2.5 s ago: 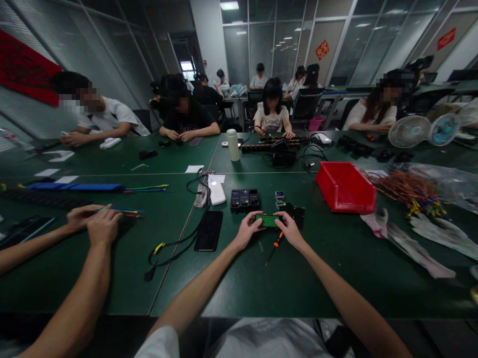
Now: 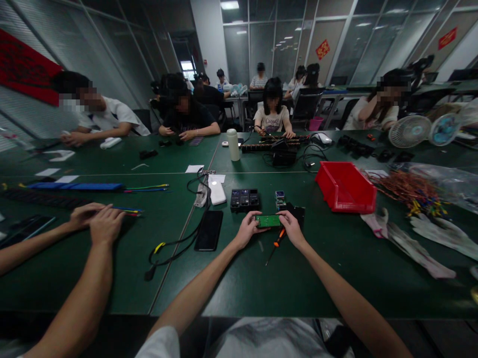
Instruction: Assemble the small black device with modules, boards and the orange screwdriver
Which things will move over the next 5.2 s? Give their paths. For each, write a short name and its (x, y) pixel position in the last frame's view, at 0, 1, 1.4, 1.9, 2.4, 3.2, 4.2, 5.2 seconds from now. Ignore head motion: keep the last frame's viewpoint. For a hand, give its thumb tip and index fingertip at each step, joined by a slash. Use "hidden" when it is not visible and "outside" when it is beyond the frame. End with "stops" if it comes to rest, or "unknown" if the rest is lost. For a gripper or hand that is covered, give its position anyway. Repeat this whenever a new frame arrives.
right hand: (281, 217)/(277, 216) (279, 218)/(276, 215) (277, 220)/(275, 215) (277, 220)/(275, 215) (275, 224)/(275, 215) (274, 225)/(275, 214) (273, 227)/(277, 215) (273, 229)/(275, 216)

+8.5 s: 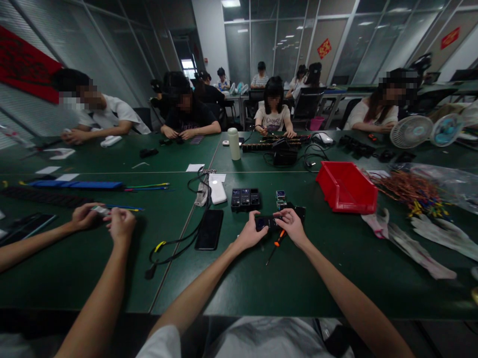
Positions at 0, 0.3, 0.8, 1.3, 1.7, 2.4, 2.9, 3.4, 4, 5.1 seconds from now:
left hand: (267, 228)/(261, 214) (267, 228)/(260, 215) (265, 223)/(261, 214) (261, 218)/(262, 213) (262, 220)/(262, 214) (263, 220)/(263, 215) (268, 225)/(267, 216) (269, 227)/(272, 219) (270, 227)/(268, 219) (268, 226)/(261, 212)

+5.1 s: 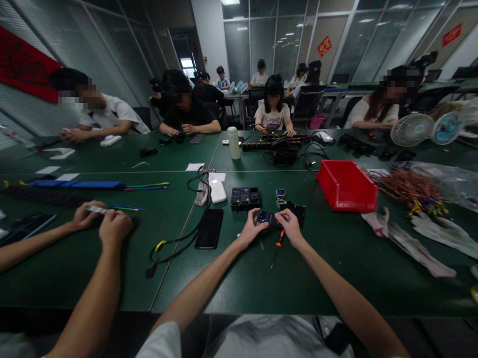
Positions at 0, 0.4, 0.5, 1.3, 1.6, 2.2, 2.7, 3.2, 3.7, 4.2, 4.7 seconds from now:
left hand: (268, 224)/(261, 211) (261, 217)/(259, 210) (262, 218)/(260, 210) (264, 220)/(264, 212) (264, 219)/(265, 212) (263, 221)/(265, 214) stops
right hand: (278, 215)/(278, 217) (274, 218)/(276, 215) (272, 220)/(274, 214) (274, 220)/(271, 214) (274, 220)/(272, 215) (272, 222)/(272, 217) stops

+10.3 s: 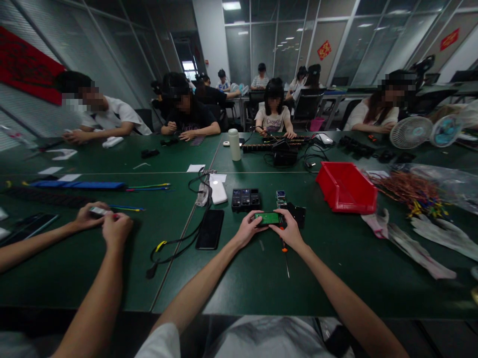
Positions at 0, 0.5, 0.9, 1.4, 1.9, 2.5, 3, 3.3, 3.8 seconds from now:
right hand: (273, 225)/(275, 212) (277, 218)/(275, 212) (278, 218)/(276, 213) (275, 220)/(274, 216) (278, 218)/(275, 214) (280, 216)/(277, 212) (281, 218)/(276, 212) stops

